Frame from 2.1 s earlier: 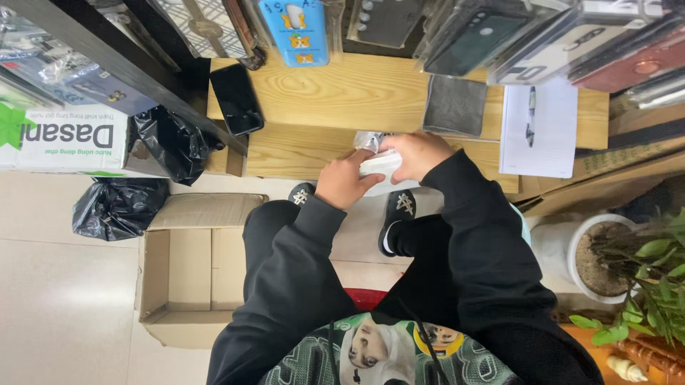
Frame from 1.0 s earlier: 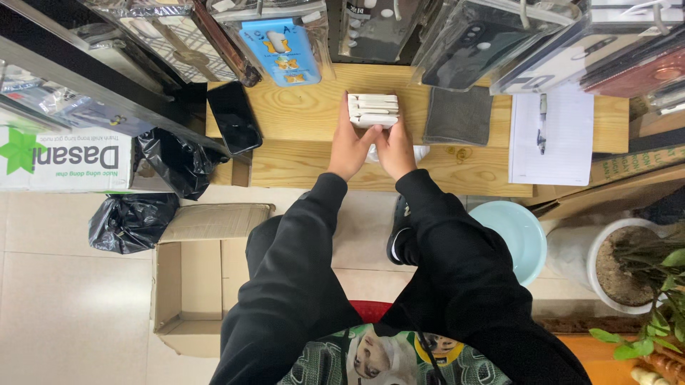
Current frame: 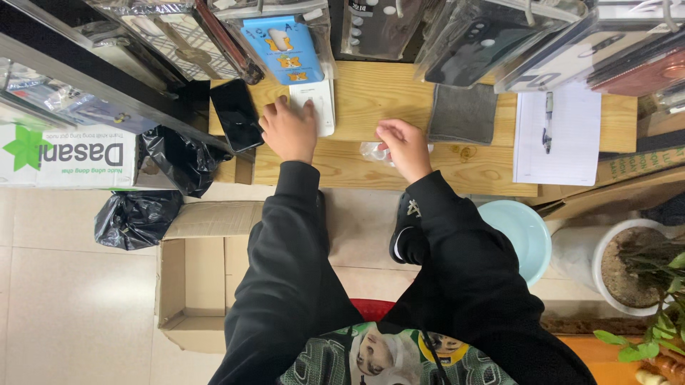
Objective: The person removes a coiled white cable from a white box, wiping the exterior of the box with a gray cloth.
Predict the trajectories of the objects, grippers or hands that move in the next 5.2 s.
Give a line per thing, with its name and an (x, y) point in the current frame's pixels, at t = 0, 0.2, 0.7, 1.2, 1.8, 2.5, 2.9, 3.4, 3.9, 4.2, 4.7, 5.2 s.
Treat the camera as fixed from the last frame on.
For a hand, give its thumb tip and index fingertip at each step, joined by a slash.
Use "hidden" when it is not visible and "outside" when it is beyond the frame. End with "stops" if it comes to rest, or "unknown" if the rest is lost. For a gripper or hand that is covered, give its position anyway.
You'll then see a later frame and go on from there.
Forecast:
small white printed box: hidden hidden (306, 101) (384, 121) (376, 148) (380, 153) (377, 146) (354, 138) (353, 139) (350, 138) (358, 137) (357, 135)
left hand: (310, 109)/(285, 103) (337, 110)/(290, 93) (322, 125)/(277, 95) (400, 159)/(358, 112) (397, 177)/(374, 118) (390, 186)/(389, 129) (388, 185)/(379, 125) (315, 121)/(367, 114) (319, 140)/(364, 115) (319, 136)/(364, 119) (330, 133)/(370, 117) (337, 137)/(361, 115)
right hand: (378, 134)/(379, 128) (382, 132)/(382, 127) (385, 133)/(385, 128) (400, 144)/(392, 143) (384, 176)/(393, 151) (377, 187)/(404, 125) (373, 180)/(398, 133) (372, 180)/(390, 154) (380, 172)/(395, 154) (378, 175)/(392, 157) (388, 166)/(395, 153) (381, 173)/(403, 150)

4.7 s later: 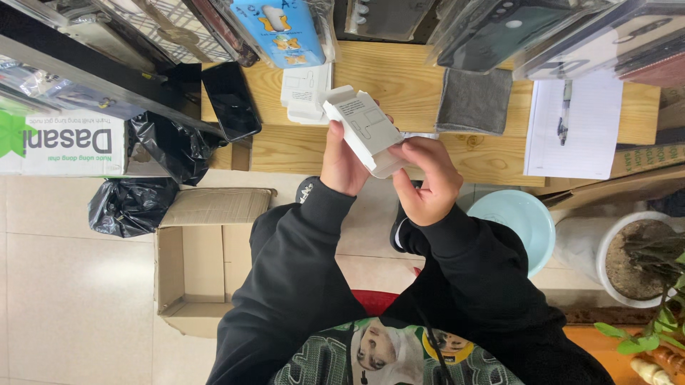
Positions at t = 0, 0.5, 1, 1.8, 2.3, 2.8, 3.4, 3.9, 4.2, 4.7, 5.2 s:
left hand: (333, 125)/(376, 107) (340, 129)/(366, 103) (342, 142)/(353, 102) (356, 148)/(366, 110) (351, 139)/(384, 113) (353, 145)/(367, 105) (354, 148)/(355, 108) (367, 168)/(362, 106) (367, 167)/(376, 112) (354, 146)/(381, 121) (359, 147)/(389, 120)
right hand: (396, 165)/(405, 151) (388, 172)/(414, 148) (400, 166)/(398, 164) (411, 164)/(402, 157) (401, 163)/(403, 161) (404, 160)/(406, 149) (401, 166)/(395, 168) (405, 170)/(400, 165) (404, 169)/(406, 164) (400, 165)/(399, 164) (400, 169)/(407, 166)

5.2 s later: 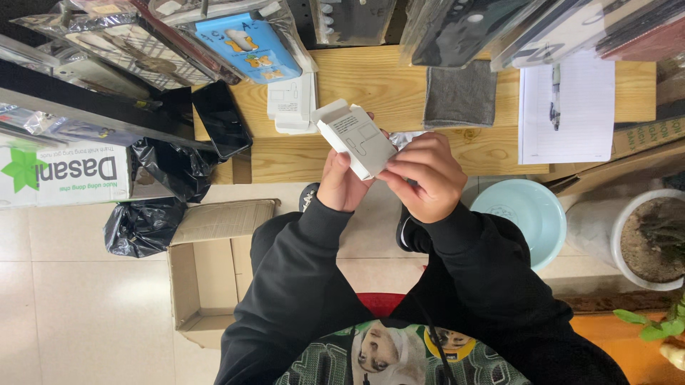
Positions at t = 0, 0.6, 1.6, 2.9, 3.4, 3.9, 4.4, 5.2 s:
small white printed box: (356, 139) (362, 147) (360, 139) (357, 138) (344, 131) (348, 138) (323, 128) (337, 120)
left hand: (342, 153)/(371, 123) (333, 161)/(384, 123) (334, 152)/(375, 121) (361, 170)/(370, 128) (351, 164)/(347, 115) (374, 175)/(341, 116) (342, 164)/(318, 105) (366, 150)/(322, 106)
right hand: (379, 172)/(385, 168) (375, 188)/(396, 154) (377, 181)/(386, 163) (374, 178)/(384, 154) (374, 173)/(381, 163) (391, 166)/(391, 173) (386, 167)/(393, 185) (413, 155)/(420, 158)

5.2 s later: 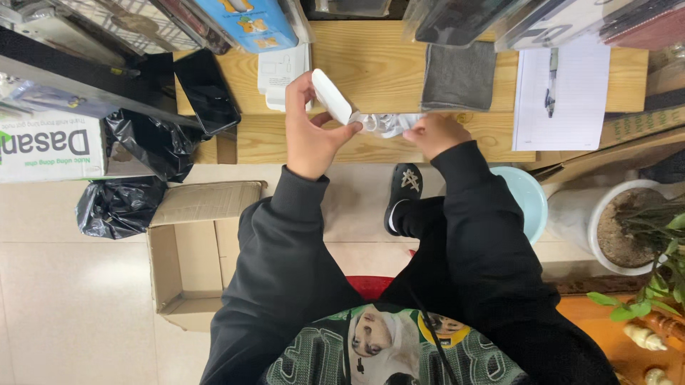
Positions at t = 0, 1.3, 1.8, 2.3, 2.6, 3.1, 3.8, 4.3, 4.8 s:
small white printed box: (333, 97) (322, 83) (338, 109) (342, 114) (348, 111) (377, 121) (368, 138) (356, 144) (366, 140)
coiled white cable: (401, 125) (380, 139) (432, 123) (434, 128) (423, 145) (397, 158) (403, 161) (391, 166) (402, 159)
left hand: (362, 131)/(317, 81) (330, 105)/(318, 75) (345, 124)/(353, 101) (351, 130)/(350, 99) (356, 133)/(294, 95) (378, 174)/(390, 168) (389, 186)/(387, 153) (378, 201)/(382, 178) (388, 187)/(386, 155)
right hand: (407, 138)/(413, 142) (384, 139)/(382, 136) (496, 131)/(430, 116) (441, 161)/(420, 162) (411, 167)/(413, 172) (428, 158)/(422, 136) (392, 174)/(398, 172) (419, 200)/(417, 205) (391, 165)/(395, 146)

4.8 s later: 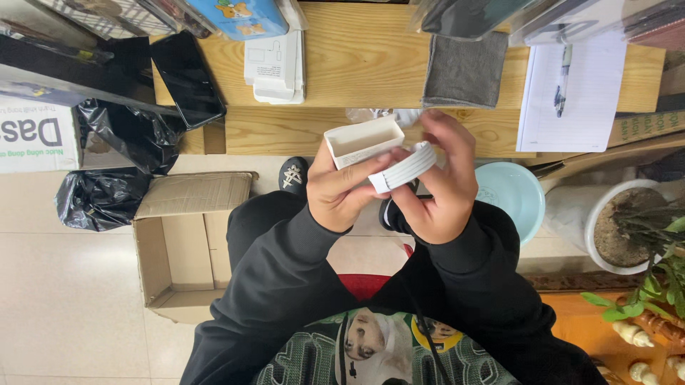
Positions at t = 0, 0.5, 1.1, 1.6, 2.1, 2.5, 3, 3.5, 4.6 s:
small white printed box: (365, 147) (373, 118) (362, 113) (361, 112) (353, 115) (385, 124) (393, 126) (352, 109) (367, 130)
coiled white cable: (404, 169) (398, 132) (396, 123) (383, 161) (380, 153) (395, 178) (400, 182) (370, 151) (432, 148)
left hand: (387, 200)/(387, 164) (375, 141)/(389, 137) (371, 144)/(383, 128) (381, 151)/(381, 142) (379, 144)/(369, 148) (399, 166)/(398, 160) (402, 171)/(401, 163) (379, 150)/(367, 148) (377, 154)/(353, 121)
right hand: (391, 175)/(396, 154) (393, 157)/(403, 152) (406, 147)/(401, 148) (406, 145)/(394, 160) (398, 141)/(395, 149) (392, 158)/(392, 164) (395, 171)/(394, 175) (386, 150)/(391, 150) (450, 147)/(462, 138)

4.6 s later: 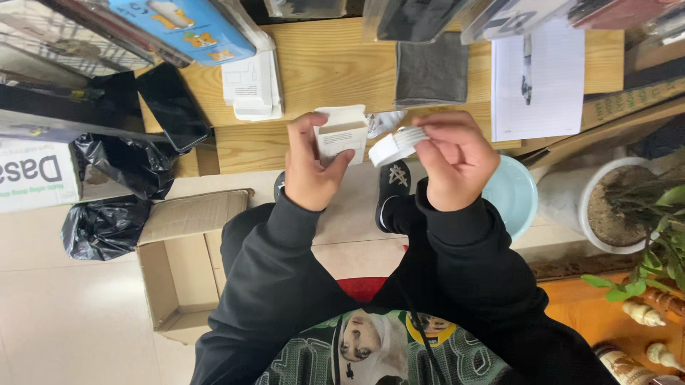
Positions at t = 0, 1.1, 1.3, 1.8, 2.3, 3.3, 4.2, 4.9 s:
small white printed box: (341, 136) (365, 151) (363, 150) (361, 152) (365, 155) (365, 154) (362, 157) (356, 159)
coiled white cable: (398, 145) (375, 130) (372, 130) (375, 130) (372, 136) (374, 135) (362, 143) (356, 144)
left hand: (354, 157)/(326, 129) (366, 172)/(352, 145) (363, 170)/(348, 143) (363, 172)/(352, 130) (365, 178)/(360, 131) (366, 175)/(356, 135) (378, 167)/(354, 128) (376, 167)/(345, 138)
right hand: (415, 143)/(424, 133) (404, 121)/(397, 118) (392, 126)/(390, 120) (388, 137)/(400, 120) (392, 127)/(387, 126) (397, 123)/(391, 125) (381, 131)/(378, 134) (370, 151)/(369, 138)

